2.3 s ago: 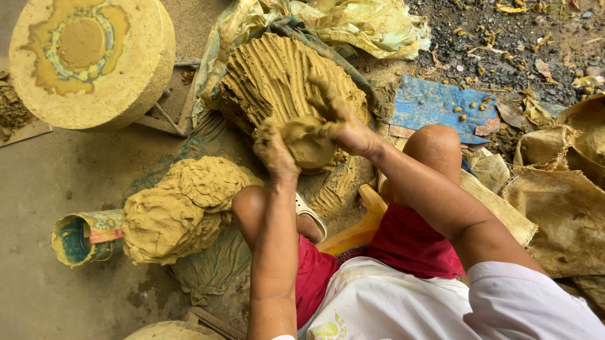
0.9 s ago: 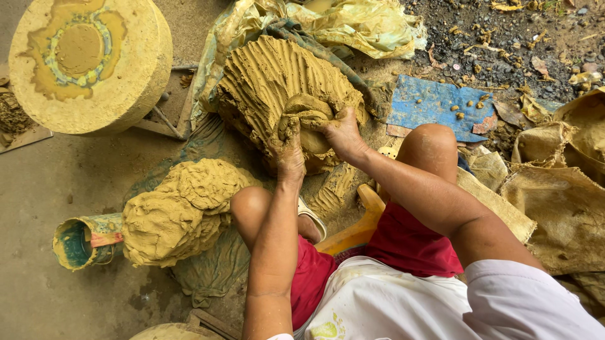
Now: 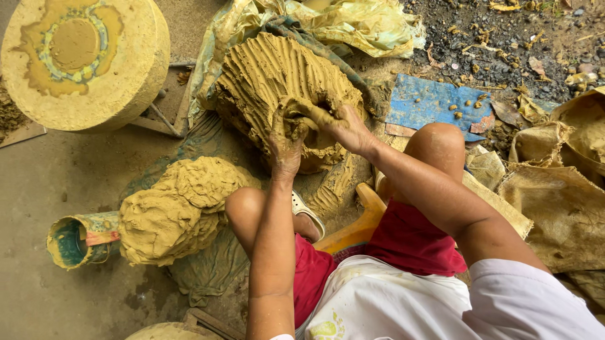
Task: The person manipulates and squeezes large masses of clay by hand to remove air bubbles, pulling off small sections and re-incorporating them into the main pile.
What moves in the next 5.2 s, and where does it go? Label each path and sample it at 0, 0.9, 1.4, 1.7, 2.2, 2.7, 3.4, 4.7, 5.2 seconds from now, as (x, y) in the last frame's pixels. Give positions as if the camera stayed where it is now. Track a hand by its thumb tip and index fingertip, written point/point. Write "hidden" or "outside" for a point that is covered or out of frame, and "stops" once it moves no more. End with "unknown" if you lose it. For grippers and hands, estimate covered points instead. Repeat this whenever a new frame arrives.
kneaded lump of ochre clay: (307, 125) (303, 111) (310, 131) (308, 132) (308, 115) (310, 133) (303, 133) (312, 127) (315, 134)
left hand: (310, 128)/(288, 104) (278, 126)/(282, 118) (296, 133)/(290, 115) (284, 119)/(286, 118) (287, 131)/(283, 115) (287, 131)/(272, 116) (271, 133)/(272, 119) (309, 133)/(293, 119) (310, 134)/(303, 118)
right hand: (313, 122)/(313, 116) (312, 124)/(314, 82) (331, 126)/(322, 105) (315, 116)/(323, 62) (312, 114)/(314, 101) (315, 131)/(316, 100) (304, 138)/(305, 107) (319, 121)/(317, 110) (324, 129)/(322, 125)

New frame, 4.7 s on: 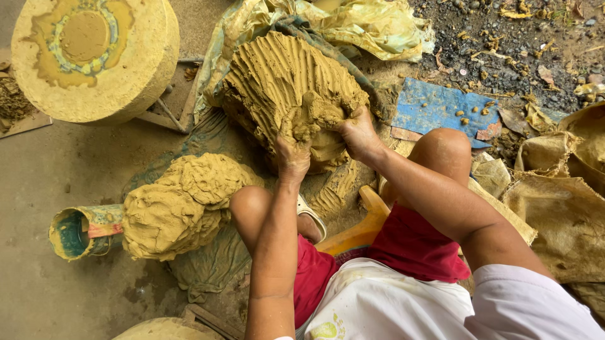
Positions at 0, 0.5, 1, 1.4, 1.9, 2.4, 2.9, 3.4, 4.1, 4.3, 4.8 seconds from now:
kneaded lump of ochre clay: (318, 127) (321, 133) (313, 134) (307, 124) (319, 124) (324, 113) (313, 135) (317, 130) (325, 113) (322, 109) (306, 115)
left hand: (314, 133)/(298, 117) (315, 133)/(309, 117) (291, 122)/(292, 118) (282, 130)/(284, 120) (268, 133)/(278, 103) (314, 122)/(293, 105) (303, 135)/(300, 136) (295, 137)/(259, 103) (259, 136)/(247, 105) (332, 143)/(287, 103) (292, 137)/(281, 122)
right hand: (325, 120)/(323, 109) (329, 128)/(328, 125) (316, 123)/(332, 64) (321, 137)/(328, 95) (327, 109)/(338, 100) (320, 115)/(318, 104) (323, 129)/(337, 88) (326, 119)/(321, 101) (334, 95)/(346, 87) (337, 109)/(335, 100) (333, 104)/(339, 91)

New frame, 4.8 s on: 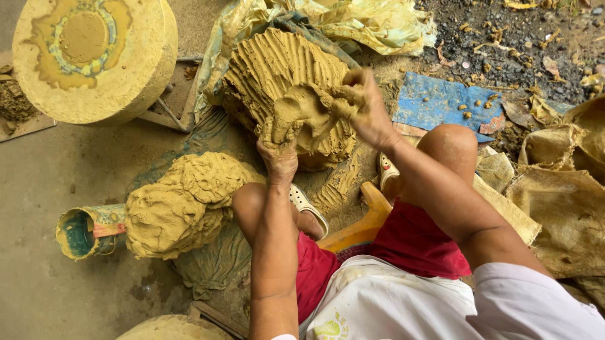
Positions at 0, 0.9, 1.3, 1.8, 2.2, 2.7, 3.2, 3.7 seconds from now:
kneaded lump of ochre clay: (305, 115) (321, 113) (324, 123) (314, 129) (318, 124) (320, 119) (315, 118) (305, 125)
left hand: (292, 137)/(281, 122) (327, 134)/(303, 110) (326, 143)/(312, 124) (315, 131)/(297, 120) (293, 137)/(296, 111) (302, 130)/(254, 108) (313, 134)/(296, 121) (293, 133)/(280, 127)
right hand: (333, 103)/(338, 91) (333, 120)/(330, 93) (333, 134)/(334, 81) (336, 129)/(353, 96) (318, 122)/(323, 107) (318, 114)/(323, 101) (326, 125)/(326, 104) (321, 125)/(319, 111)

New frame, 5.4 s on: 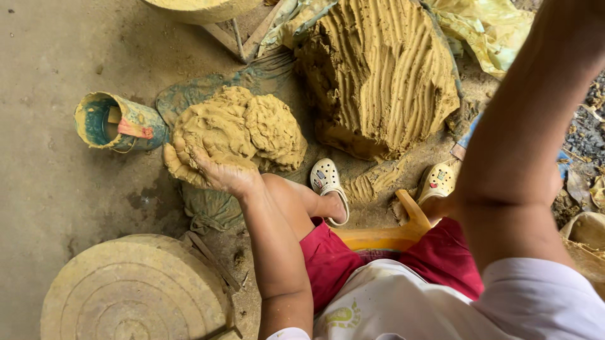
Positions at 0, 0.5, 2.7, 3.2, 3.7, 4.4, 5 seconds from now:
kneaded lump of ochre clay: hidden hidden hidden (350, 35) (380, 97) (444, 101) (405, 115)
left hand: (194, 133)/(164, 125) (224, 127)/(213, 118) (330, 96)/(333, 87) (318, 102)/(323, 94) (340, 89)/(334, 83) (421, 103)/(409, 62) (413, 116)/(402, 91)

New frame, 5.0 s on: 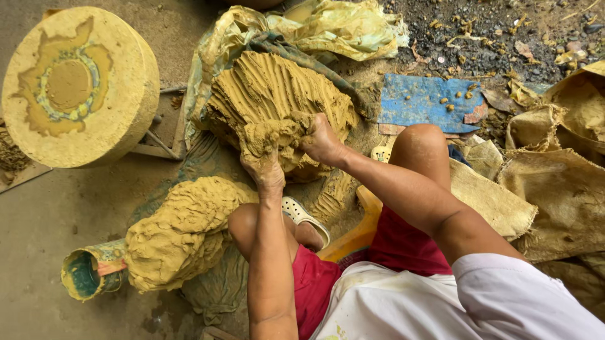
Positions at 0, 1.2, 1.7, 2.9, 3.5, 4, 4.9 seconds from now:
kneaded lump of ochre clay: (278, 138) (286, 145) (282, 126) (294, 152) (277, 159) (278, 153) (274, 154)
left hand: (275, 140)/(259, 124) (275, 146)/(274, 134) (245, 151)/(251, 130) (278, 144)/(257, 132) (259, 140)/(249, 129) (267, 142)/(246, 138) (276, 151)/(269, 140)
right hand: (305, 139)/(305, 121) (302, 152)/(310, 122) (288, 137)/(306, 117) (305, 137)/(314, 108) (293, 169)/(277, 151) (288, 177)/(283, 127) (298, 172)/(285, 128)

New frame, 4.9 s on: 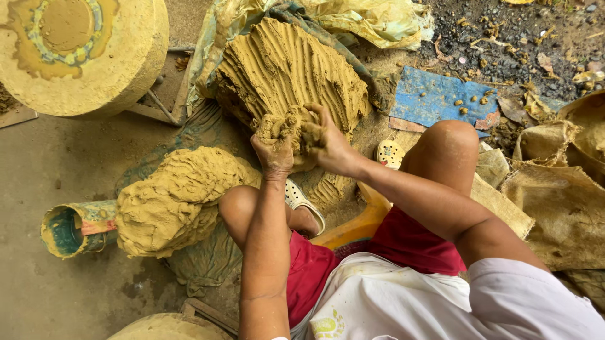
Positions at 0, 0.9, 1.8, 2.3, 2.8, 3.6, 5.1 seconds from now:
kneaded lump of ochre clay: (288, 134) (299, 134) (297, 137) (264, 134) (281, 135) (292, 136) (312, 118)
left hand: (289, 131)/(284, 120) (302, 139)/(265, 124) (300, 134)/(286, 124) (238, 123)/(246, 129) (237, 127)/(238, 113) (247, 121)/(261, 111) (306, 119)/(278, 99)
right hand: (313, 155)/(304, 108) (315, 130)/(308, 119) (312, 136)/(311, 117) (324, 133)/(316, 111) (384, 67)/(392, 48) (315, 131)/(320, 110) (338, 98)/(330, 101)

